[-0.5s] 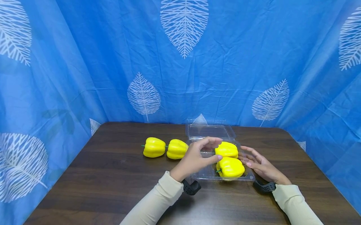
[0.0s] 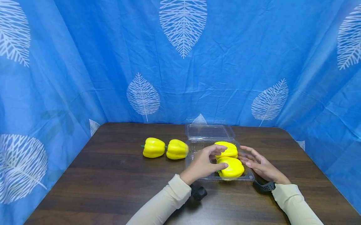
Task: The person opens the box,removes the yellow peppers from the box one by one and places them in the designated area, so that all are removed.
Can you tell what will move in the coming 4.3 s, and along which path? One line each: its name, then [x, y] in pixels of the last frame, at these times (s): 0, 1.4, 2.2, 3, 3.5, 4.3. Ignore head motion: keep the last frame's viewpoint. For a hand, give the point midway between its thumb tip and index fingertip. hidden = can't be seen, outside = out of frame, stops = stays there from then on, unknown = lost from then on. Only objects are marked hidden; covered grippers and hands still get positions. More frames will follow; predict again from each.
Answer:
left hand: [228, 158] [227, 166] [228, 164] [227, 161] [226, 157] [226, 157]

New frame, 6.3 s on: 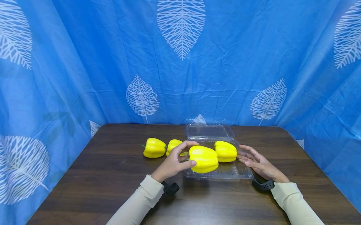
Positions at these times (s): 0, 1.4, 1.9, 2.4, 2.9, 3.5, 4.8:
yellow bell pepper: [203, 159] [171, 163] [170, 164] [173, 167] [177, 166] stops
left hand: [199, 154] [166, 158] [166, 159] [170, 162] [172, 163] [173, 162] [182, 151]

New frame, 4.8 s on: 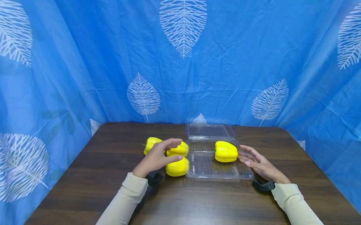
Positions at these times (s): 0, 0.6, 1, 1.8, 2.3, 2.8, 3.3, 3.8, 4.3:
left hand: [183, 150] [202, 148] [212, 151] [226, 151] [228, 151] [227, 150] [226, 154] [225, 156] [227, 151]

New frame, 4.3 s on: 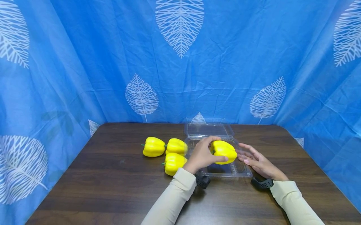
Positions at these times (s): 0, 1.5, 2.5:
yellow bell pepper: [224, 153] [203, 153] [175, 148]
left hand: [226, 150] [201, 149] [172, 144]

